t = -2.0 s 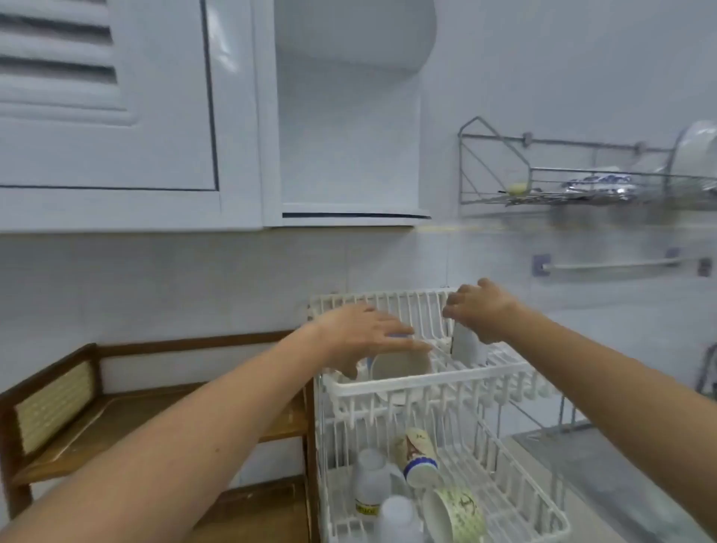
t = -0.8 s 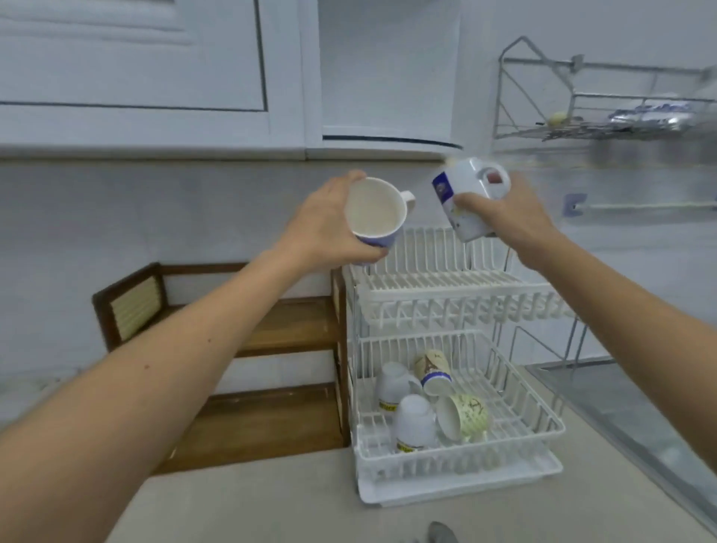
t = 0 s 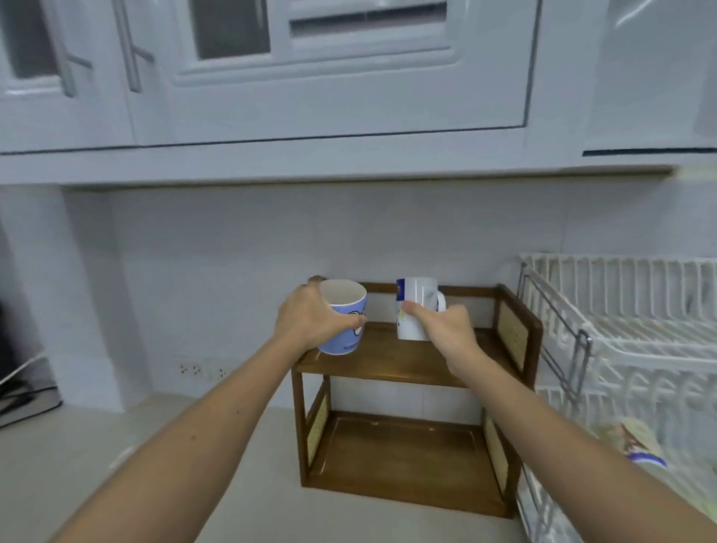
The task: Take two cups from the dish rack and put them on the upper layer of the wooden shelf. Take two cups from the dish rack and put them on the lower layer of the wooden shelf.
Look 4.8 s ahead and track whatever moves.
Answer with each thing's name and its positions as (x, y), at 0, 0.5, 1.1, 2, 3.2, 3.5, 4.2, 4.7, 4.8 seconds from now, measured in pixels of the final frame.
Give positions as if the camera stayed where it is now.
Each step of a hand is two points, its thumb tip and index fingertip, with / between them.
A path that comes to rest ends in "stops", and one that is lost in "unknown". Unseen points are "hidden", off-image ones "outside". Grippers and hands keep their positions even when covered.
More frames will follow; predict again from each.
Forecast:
tall white mug with red and blue logo: (418, 308) (398, 325) stops
white Jotun mug: (632, 509) (632, 509) (632, 509) (629, 529) (666, 493) outside (353, 446) (345, 431) (343, 433)
green patterned mug: (706, 529) (706, 529) (706, 529) (689, 529) outside outside (420, 462) (403, 441) (403, 439)
left hand: (363, 312)/(323, 279) (365, 317)/(332, 294) (364, 321)/(333, 291) (613, 518)/(669, 520) outside/(649, 453) outside/(566, 498) (376, 470)/(338, 440) (365, 452)/(331, 428) (364, 455)/(328, 430)
right hand: (401, 303)/(420, 303) (384, 325)/(413, 311) (390, 343)/(420, 315) outside/(703, 501) outside outside (395, 484)/(431, 447) (382, 458)/(418, 431) (382, 458)/(417, 431)

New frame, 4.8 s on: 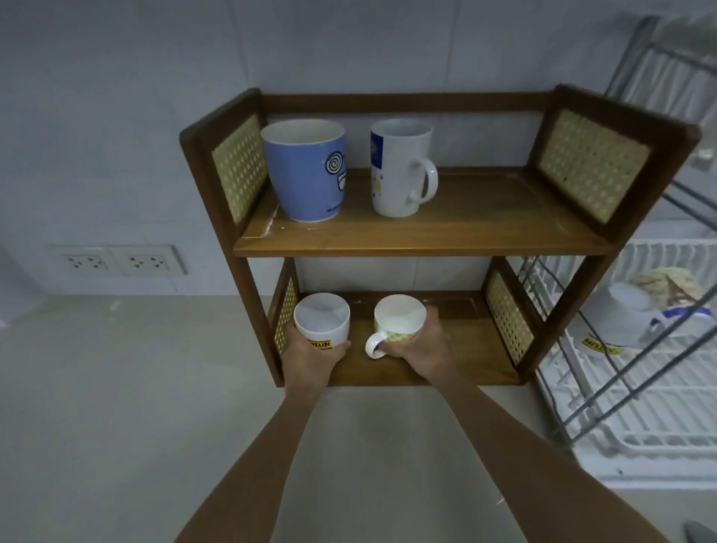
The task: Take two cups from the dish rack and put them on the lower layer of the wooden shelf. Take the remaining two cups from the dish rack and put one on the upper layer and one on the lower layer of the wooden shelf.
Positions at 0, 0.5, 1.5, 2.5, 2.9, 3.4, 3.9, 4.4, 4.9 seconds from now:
white Jotun mug: (617, 318) (617, 318) (617, 318) outside outside (486, 435) (440, 349) (443, 325) (482, 328)
cream Eiffel Tower mug: (676, 299) (676, 299) (671, 300) outside outside outside (529, 163) (529, 163) (518, 173)
left hand: (352, 344)/(302, 320) (406, 398)/(377, 344) (580, 340)/(652, 332) outside outside (534, 461)/(439, 375) (482, 369)/(408, 327) (480, 347)/(412, 307) (513, 349)/(449, 309)
right hand: (376, 345)/(415, 308) (469, 392)/(493, 339) (664, 291)/(688, 298) outside outside (647, 364)/outside (487, 168)/(564, 138) (517, 206)/(578, 158) (489, 508)/(498, 451)

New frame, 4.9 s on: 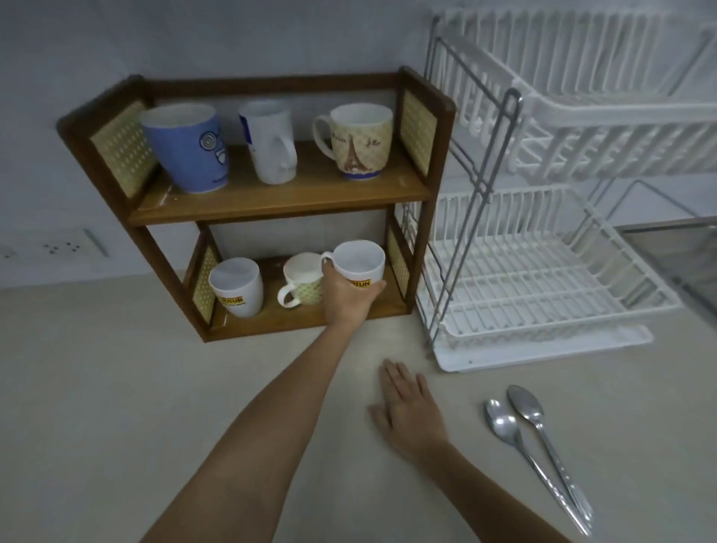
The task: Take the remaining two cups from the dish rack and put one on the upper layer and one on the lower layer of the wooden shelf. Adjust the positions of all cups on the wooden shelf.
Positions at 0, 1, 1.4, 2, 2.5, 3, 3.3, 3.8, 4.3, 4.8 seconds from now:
tall white mug with red and blue logo: (270, 142) (270, 142) (270, 142) (270, 147) (285, 150) stops
left hand: (385, 281)/(338, 257) (373, 288)/(351, 266) (246, 184)/(247, 196) (216, 107)/(161, 91) (196, 118)/(186, 87) (220, 105)/(187, 90) (206, 128)/(204, 98) (203, 143)/(206, 93) (212, 138)/(211, 77) (287, 128)/(278, 87)
right hand: (373, 400)/(382, 360) (370, 401)/(383, 357) (326, 232)/(314, 208) (282, 114)/(220, 107) (274, 146)/(250, 97) (255, 132)/(251, 96) (257, 125)/(244, 94) (256, 125)/(246, 94) (264, 101)/(262, 61) (327, 134)/(344, 111)

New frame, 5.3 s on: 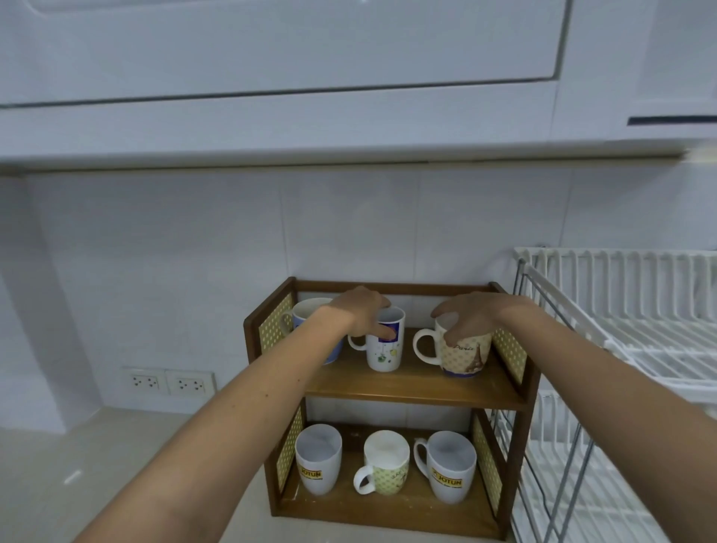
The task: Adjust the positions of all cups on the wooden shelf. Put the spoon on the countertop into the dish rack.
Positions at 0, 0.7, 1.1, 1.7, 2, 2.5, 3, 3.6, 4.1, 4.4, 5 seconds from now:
white Jotun mug: (318, 458) (318, 458) (318, 458) (323, 458) (327, 448) (327, 450) (319, 443) stops
left hand: (392, 332)/(390, 299) (400, 340)/(396, 301) (349, 458)/(357, 450) (322, 462)/(334, 420) (332, 454)/(335, 409) (327, 456)/(335, 411) (394, 466)/(390, 416) (398, 468)/(393, 426) (412, 509)/(405, 458) outside outside
right hand: (444, 340)/(430, 310) (432, 330)/(431, 306) (404, 457)/(396, 450) (392, 479)/(371, 431) (380, 475)/(378, 427) (376, 471)/(385, 428) (423, 471)/(441, 432) (444, 475)/(433, 429) (442, 484)/(440, 432) outside outside

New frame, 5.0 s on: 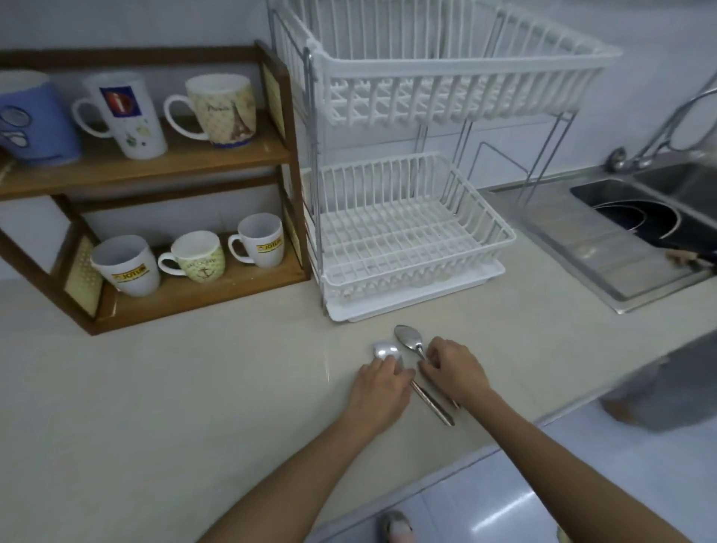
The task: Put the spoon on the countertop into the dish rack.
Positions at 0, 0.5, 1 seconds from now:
metal spoon: (413, 384) (380, 353) (397, 234)
metal spoon: (427, 363) (441, 344) (441, 217)
left hand: (408, 397)/(413, 382) (373, 364)/(364, 347) (395, 238)/(389, 237)
right hand: (423, 362)/(431, 359) (430, 344)/(436, 347) (425, 217)/(423, 216)

